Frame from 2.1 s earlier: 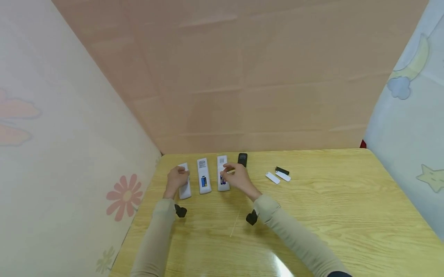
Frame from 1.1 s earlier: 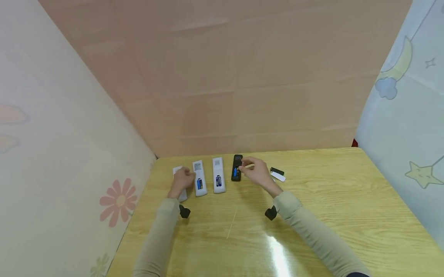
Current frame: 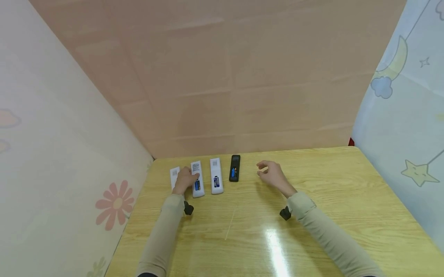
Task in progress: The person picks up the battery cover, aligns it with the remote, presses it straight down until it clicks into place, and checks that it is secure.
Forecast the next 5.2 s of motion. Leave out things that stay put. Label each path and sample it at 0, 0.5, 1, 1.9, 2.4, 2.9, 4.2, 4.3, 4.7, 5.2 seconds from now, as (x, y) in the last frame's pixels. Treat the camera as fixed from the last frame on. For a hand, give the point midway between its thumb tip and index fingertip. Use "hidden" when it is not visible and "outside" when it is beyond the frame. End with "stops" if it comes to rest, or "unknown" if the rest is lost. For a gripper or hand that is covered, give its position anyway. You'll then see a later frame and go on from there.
white remote control with printed label: (198, 178) (197, 179) (199, 179) (198, 179) (198, 179) (197, 179) (201, 178) (202, 178) (206, 176) (212, 174)
white battery cover: hidden (262, 177) (262, 178) (264, 182) (266, 180) (268, 179) (274, 175) (274, 175) (272, 174) (270, 174)
left hand: (197, 175) (197, 175) (199, 175) (197, 176) (195, 173) (195, 173) (198, 171) (199, 171) (204, 169) (209, 168)
right hand: (261, 170) (265, 175) (265, 178) (267, 178) (268, 176) (271, 173) (277, 169) stops

